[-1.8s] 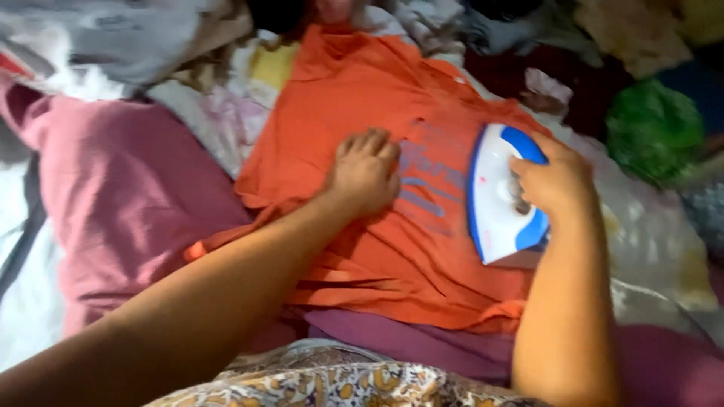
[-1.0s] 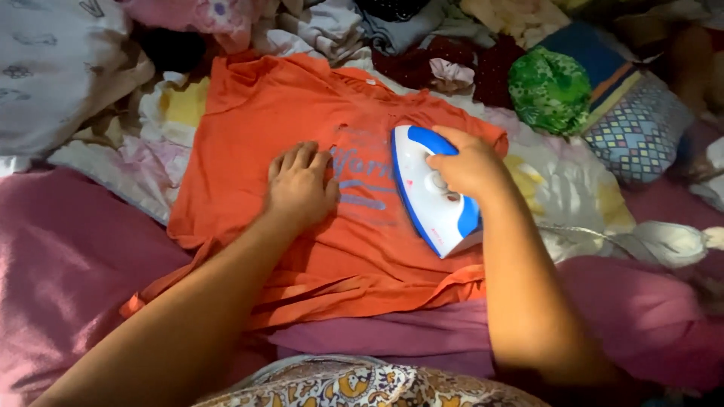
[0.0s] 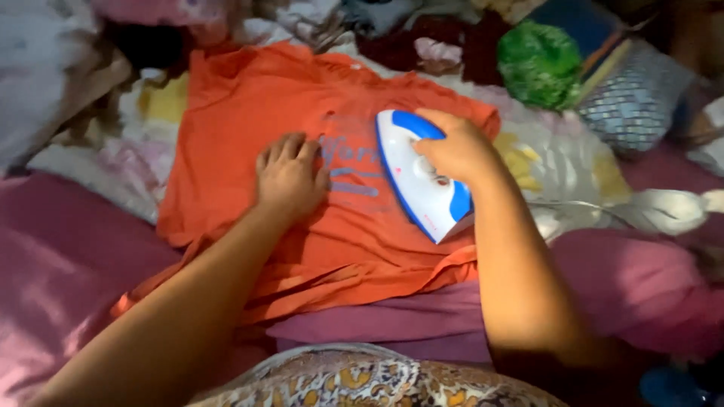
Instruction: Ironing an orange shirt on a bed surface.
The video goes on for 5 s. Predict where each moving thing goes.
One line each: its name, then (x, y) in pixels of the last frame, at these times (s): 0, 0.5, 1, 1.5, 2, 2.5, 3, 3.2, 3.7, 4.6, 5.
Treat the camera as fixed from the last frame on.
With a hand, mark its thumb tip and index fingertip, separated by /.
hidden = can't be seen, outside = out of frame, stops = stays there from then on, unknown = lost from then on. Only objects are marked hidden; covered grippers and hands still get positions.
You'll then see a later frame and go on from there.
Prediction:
left hand: (323, 174)/(314, 143) (327, 173)/(315, 143) (327, 173)/(316, 146) (328, 174)/(317, 147) (323, 162)/(314, 139) (312, 149)/(306, 126) stops
right hand: (417, 149)/(419, 117) (417, 152)/(419, 119) (418, 154)/(420, 120) (419, 155)/(424, 123) (425, 148)/(430, 120) (435, 146)/(436, 115) (429, 138)/(427, 105) (425, 146)/(430, 113) (414, 151)/(408, 116) (408, 164)/(398, 123) (412, 162)/(405, 123)

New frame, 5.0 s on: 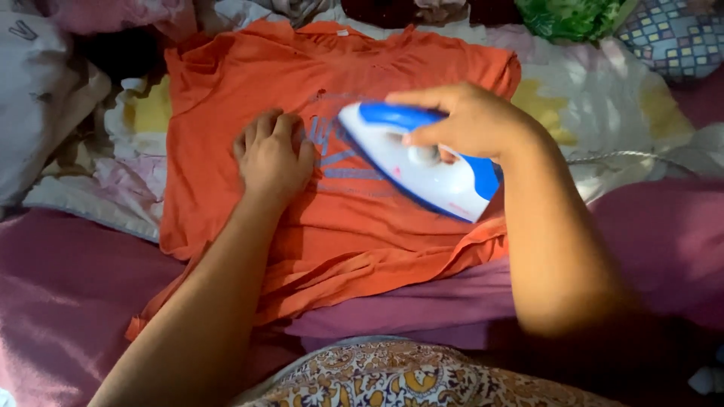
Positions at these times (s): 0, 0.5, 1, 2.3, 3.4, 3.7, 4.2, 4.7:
white and blue clothes iron: (423, 158) (422, 159) (419, 162) (307, 113) (375, 93) (412, 132) (441, 114) (459, 102)
left hand: (305, 144)/(296, 119) (306, 146)/(295, 122) (305, 148)/(294, 122) (246, 143)/(216, 112) (243, 135)/(212, 104) (244, 136)/(216, 108) stops
right hand: (412, 137)/(397, 94) (409, 140)/(394, 98) (402, 140)/(390, 103) (288, 83)/(277, 59) (370, 63)/(369, 38) (402, 89)/(406, 70) (442, 77)/(456, 61) (464, 76)/(481, 60)

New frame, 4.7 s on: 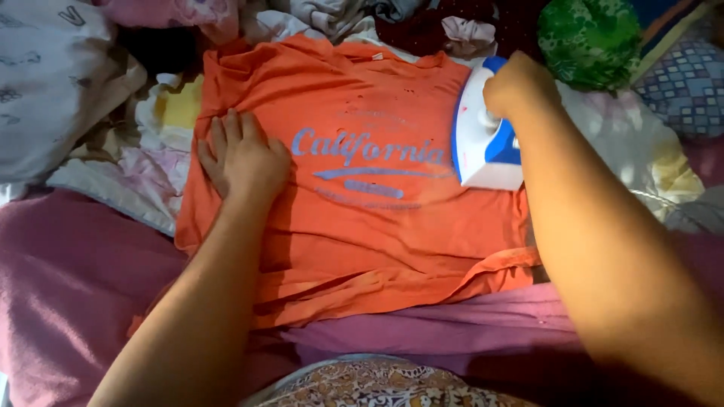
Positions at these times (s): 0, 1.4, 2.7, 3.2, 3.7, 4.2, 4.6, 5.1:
white and blue clothes iron: (486, 127) (464, 183) (439, 180) (435, 171) (445, 173) (444, 170) (448, 184) (467, 180)
right hand: (495, 101)/(514, 87) (447, 178)/(427, 142) (423, 172)/(405, 136) (419, 168)/(405, 131) (435, 145)/(436, 128) (429, 155)/(424, 106) (426, 175)/(407, 129) (464, 178)/(441, 123)

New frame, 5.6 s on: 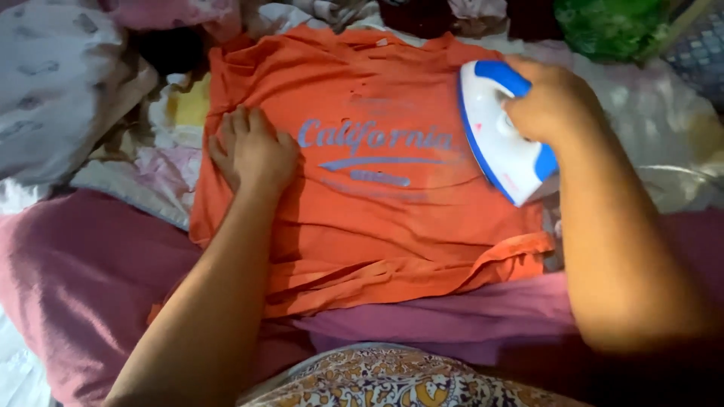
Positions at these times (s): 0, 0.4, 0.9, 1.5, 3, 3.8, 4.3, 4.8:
white and blue clothes iron: (507, 130) (500, 124) (541, 119) (501, 141) (457, 160) (458, 149) (459, 154) (456, 158)
right hand: (501, 111)/(497, 63) (508, 100)/(511, 59) (546, 95)/(554, 54) (495, 118)/(492, 76) (448, 155)/(429, 103) (447, 132)/(439, 85) (449, 138)/(438, 91) (444, 147)/(429, 103)

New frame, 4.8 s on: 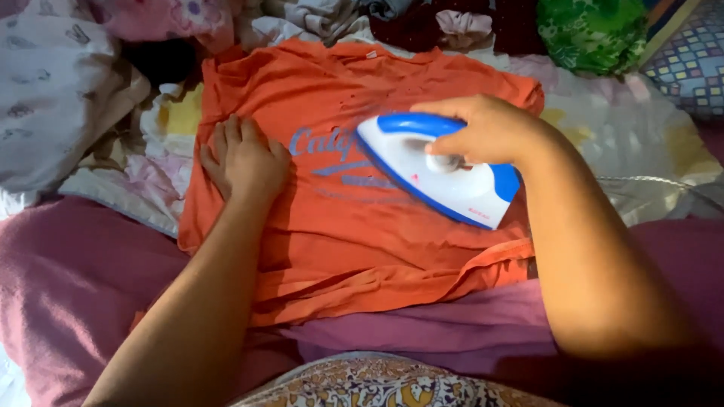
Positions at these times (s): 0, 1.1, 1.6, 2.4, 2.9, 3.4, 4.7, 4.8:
white and blue clothes iron: (441, 167) (435, 160) (437, 177) (434, 178) (467, 182) (485, 150) (484, 172) (459, 198)
right hand: (429, 157)/(414, 114) (425, 140)/(420, 89) (423, 149)/(415, 101) (428, 146)/(421, 101) (461, 147)/(464, 104) (486, 116)/(492, 70) (474, 148)/(467, 106) (446, 172)/(426, 127)

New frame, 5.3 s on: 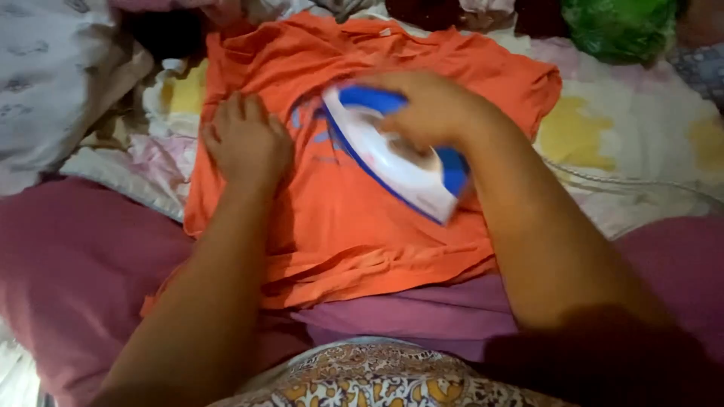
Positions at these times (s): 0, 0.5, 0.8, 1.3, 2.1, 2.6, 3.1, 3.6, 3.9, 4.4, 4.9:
white and blue clothes iron: (396, 150) (434, 151) (356, 95) (511, 125) (549, 91) (430, 153) (394, 142) (354, 107) (363, 96) (355, 123) (329, 136)
orange California T-shirt: (356, 158) (356, 158) (356, 158) (356, 158) (380, 171) stops
left hand: (274, 119)/(254, 98) (232, 108)/(202, 86) (219, 102)/(200, 92) (230, 103)/(223, 77) (525, 319)/(528, 303) (323, 145)/(311, 135) (283, 131)/(249, 115) (291, 135)/(258, 113) (293, 143)/(259, 115) (285, 150)/(255, 115) (279, 142)/(255, 116)
right hand: (381, 127)/(357, 73) (416, 126)/(402, 71) (342, 53)/(329, 17) (504, 95)/(509, 55) (553, 55)/(575, 2) (408, 124)/(405, 77) (376, 129)/(357, 82) (339, 68)/(323, 20) (354, 54)/(343, 19) (336, 88)/(318, 45) (303, 121)/(277, 85)

